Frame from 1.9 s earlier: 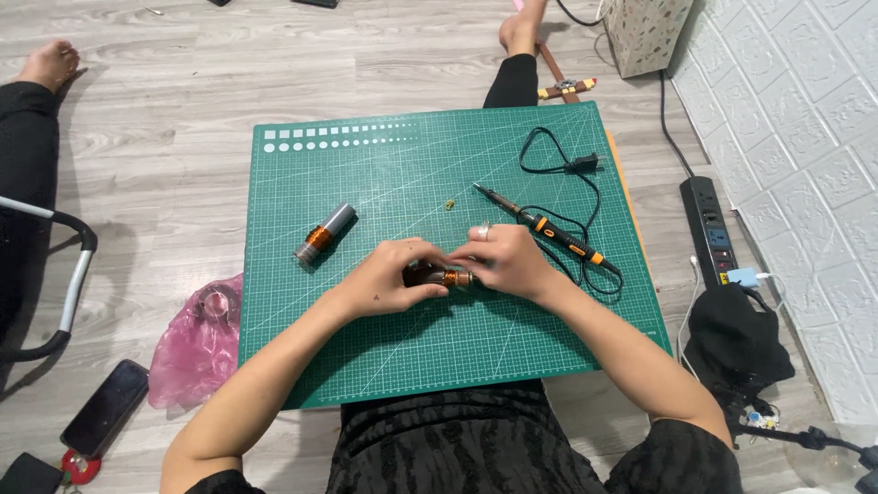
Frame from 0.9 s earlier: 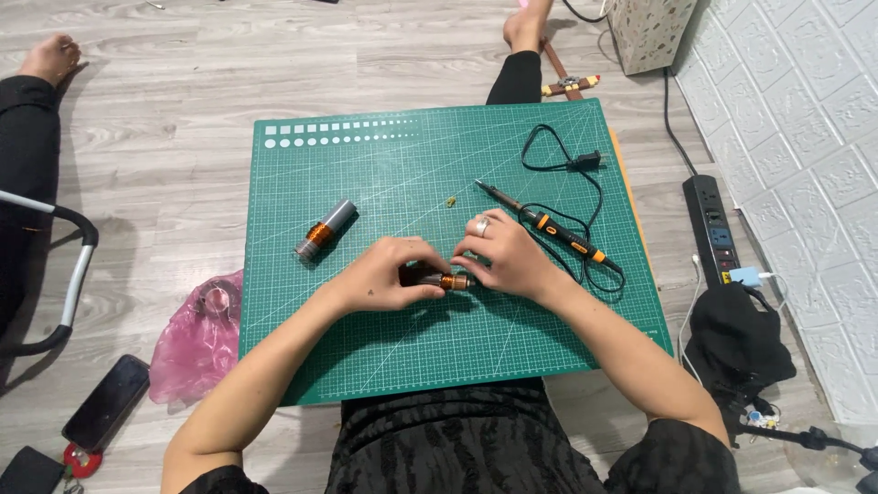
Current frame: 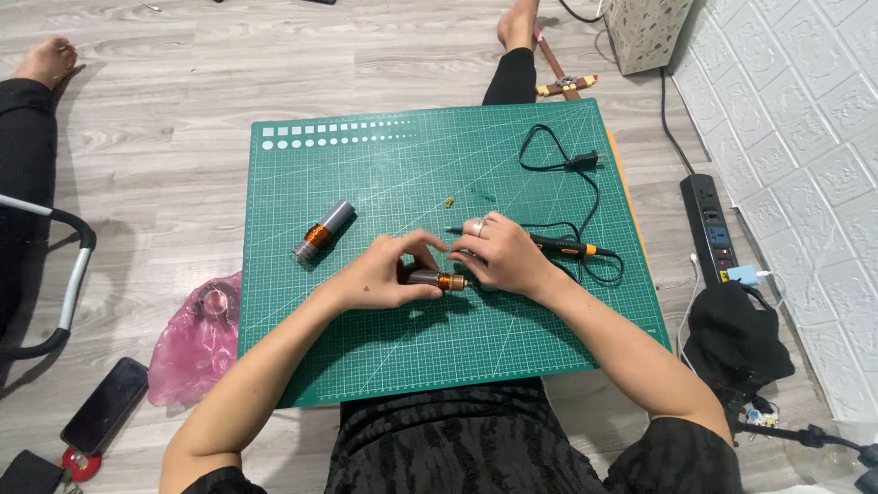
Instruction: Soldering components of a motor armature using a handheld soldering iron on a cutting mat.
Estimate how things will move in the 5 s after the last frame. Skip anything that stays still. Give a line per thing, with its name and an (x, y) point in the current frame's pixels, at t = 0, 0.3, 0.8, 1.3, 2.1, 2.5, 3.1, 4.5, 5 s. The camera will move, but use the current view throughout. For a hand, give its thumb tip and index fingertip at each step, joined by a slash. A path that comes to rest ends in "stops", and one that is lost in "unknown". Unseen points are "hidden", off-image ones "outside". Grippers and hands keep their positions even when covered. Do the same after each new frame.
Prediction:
black and copper motor armature: (435, 280) (429, 277) (421, 247) (417, 239) (431, 258) (416, 230) (443, 256) (435, 240) (426, 237)
black and orange corded soldering iron: (535, 243) (534, 249) (523, 255) (501, 251) (493, 255) (491, 258) (481, 244) (473, 268) (479, 254)
left hand: (438, 293)/(447, 251) (436, 293)/(438, 263) (420, 251)/(415, 245) (425, 240)/(422, 226) (443, 268)/(438, 250) (424, 234)/(427, 225) (442, 263)/(451, 257) (443, 244)/(448, 234) (429, 242)/(435, 233)
right hand: (451, 251)/(458, 250) (444, 258)/(454, 259) (436, 266)/(438, 256) (445, 250)/(447, 253) (451, 255)/(453, 251) (450, 266)/(442, 256) (459, 244)/(460, 232) (452, 282)/(443, 268) (452, 263)/(455, 260)

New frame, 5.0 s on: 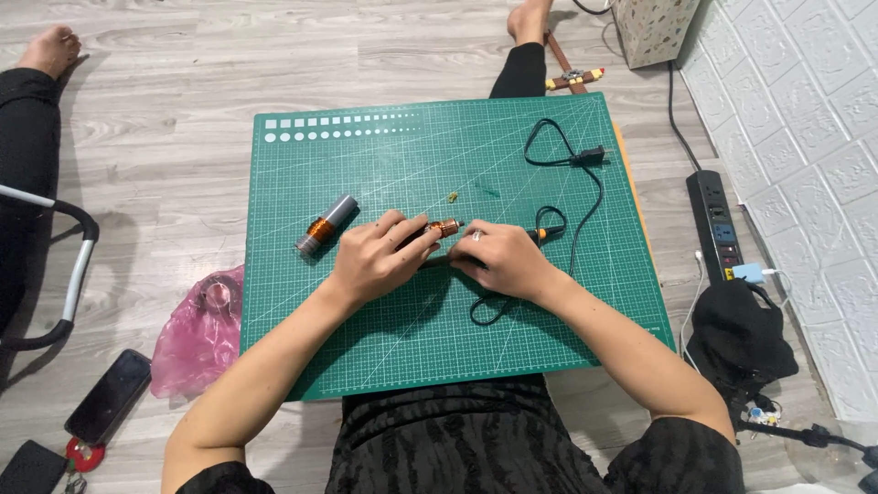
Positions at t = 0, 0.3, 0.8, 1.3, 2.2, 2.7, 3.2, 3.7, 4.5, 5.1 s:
black and copper motor armature: (427, 233) (435, 243) (448, 263) (447, 268) (435, 235) (412, 211) (397, 197) (390, 193) (321, 157) (280, 144)
black and orange corded soldering iron: (480, 251) (486, 250) (481, 233) (478, 233) (478, 255) (486, 249) (483, 233) (466, 258) (488, 237) (523, 224)
left hand: (431, 238)/(436, 230) (436, 245)/(442, 240) (450, 264)/(455, 268) (452, 268)/(462, 269) (442, 235)/(447, 227) (405, 214)/(421, 209) (396, 193)/(408, 196) (400, 197)/(402, 184) (337, 153)/(323, 142) (295, 140)/(277, 128)
right hand: (453, 260)/(456, 257) (455, 247)/(467, 249) (462, 230)/(460, 222) (457, 233)/(458, 223) (455, 250)/(450, 250) (465, 243)/(448, 235) (475, 230)/(456, 207) (449, 255)/(427, 240) (477, 224)/(449, 197) (493, 213)/(471, 196)

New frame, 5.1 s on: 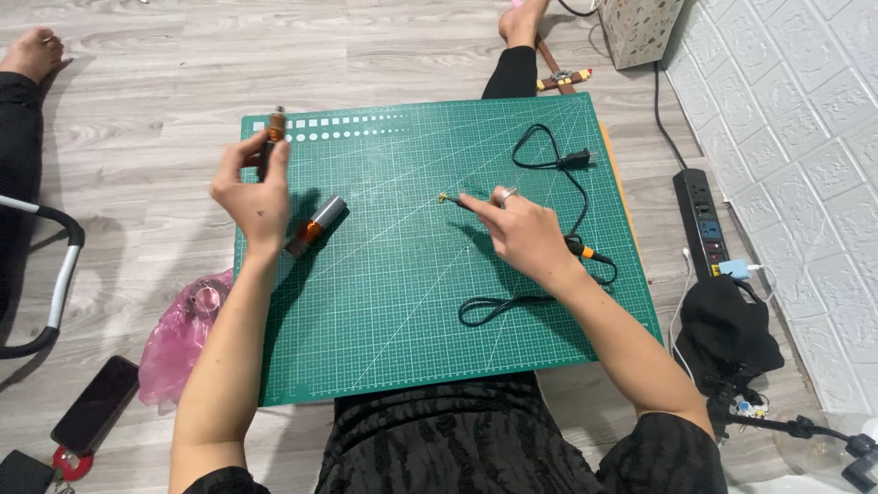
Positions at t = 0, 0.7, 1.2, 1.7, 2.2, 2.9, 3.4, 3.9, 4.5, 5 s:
black and copper motor armature: (270, 144) (419, 225) (413, 222) (410, 219) (412, 227) (429, 259) (416, 230) (430, 260) (429, 254) (423, 242)
black and orange corded soldering iron: (514, 225) (506, 249) (522, 251) stops
gray cylinder with copper coil band: (314, 228) (330, 255) (332, 246) stops
left hand: (286, 140)/(267, 128) (427, 226)/(429, 222) (421, 222)/(428, 215) (419, 220)/(421, 206) (424, 230)/(426, 215) (442, 271)/(440, 242) (427, 233)/(429, 220) (440, 270)/(441, 257) (442, 263)/(442, 238) (431, 248)/(433, 231)
right hand: (485, 213)/(463, 197) (448, 251)/(445, 236) (451, 249)/(433, 237) (458, 248)/(427, 235) (457, 246)/(444, 249) (450, 248)/(454, 248) (458, 247)/(436, 241) (456, 241)/(448, 240) (469, 237)/(447, 235) (456, 244)/(444, 236)

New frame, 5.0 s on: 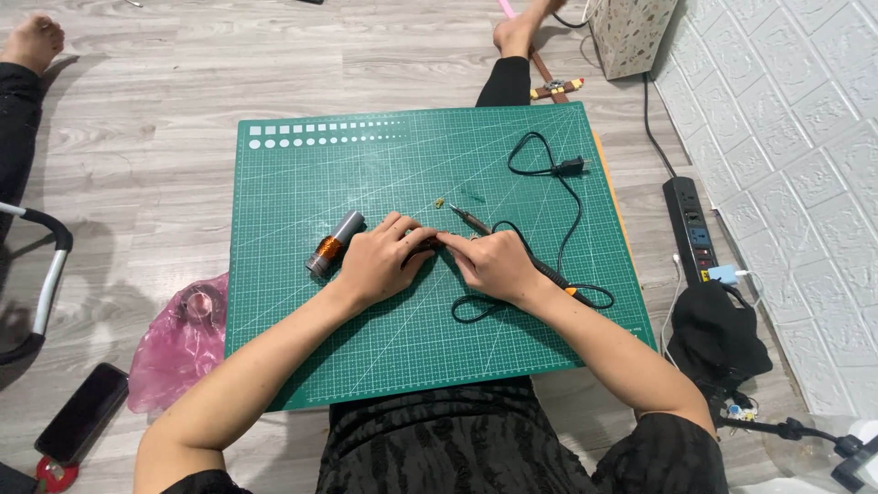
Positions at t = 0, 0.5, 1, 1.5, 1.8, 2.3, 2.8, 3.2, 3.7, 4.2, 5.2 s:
black and copper motor armature: (420, 244) (419, 243) (418, 239) (415, 232) (412, 227) (422, 238) (436, 263) (435, 263) (429, 247) (423, 237) (430, 258)
left hand: (427, 250)/(430, 233) (427, 247)/(430, 232) (428, 242)/(427, 230) (422, 234)/(422, 219) (420, 229)/(418, 215) (429, 239)/(432, 225) (444, 273)/(451, 255) (445, 273)/(451, 256) (433, 251)/(450, 231) (424, 242)/(434, 216) (436, 265)/(434, 253)
right hand: (453, 245)/(441, 238) (450, 250)/(437, 240) (448, 250)/(434, 235) (451, 248)/(432, 235) (454, 250)/(429, 236) (462, 250)/(442, 251) (468, 242)/(465, 243) (457, 234)/(458, 234) (466, 234)/(471, 232) (464, 236)/(462, 237) (450, 238)/(450, 237)

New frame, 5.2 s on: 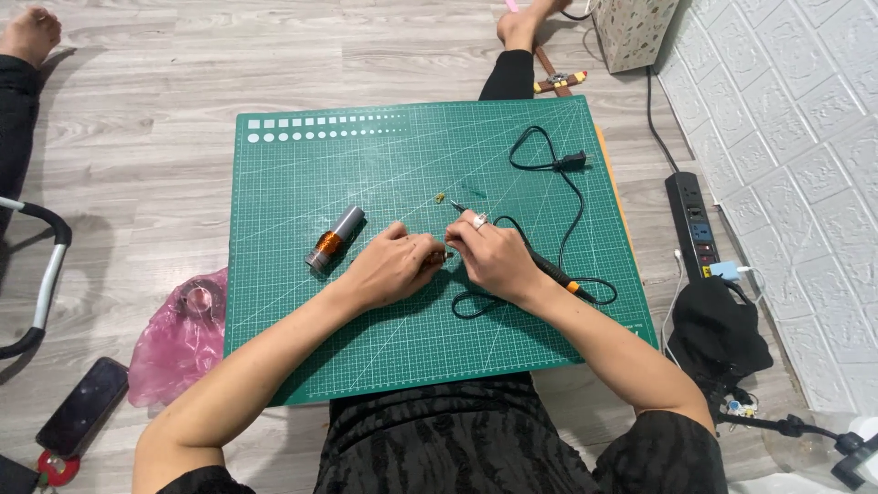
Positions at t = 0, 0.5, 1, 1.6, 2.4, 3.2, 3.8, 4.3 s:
left hand: (436, 262)/(435, 250) (428, 245)/(433, 231) (432, 256)/(444, 241) (437, 258)/(431, 256) (431, 254)/(424, 246) (425, 277)/(425, 237) (412, 268)/(413, 235) (410, 268)/(413, 236)

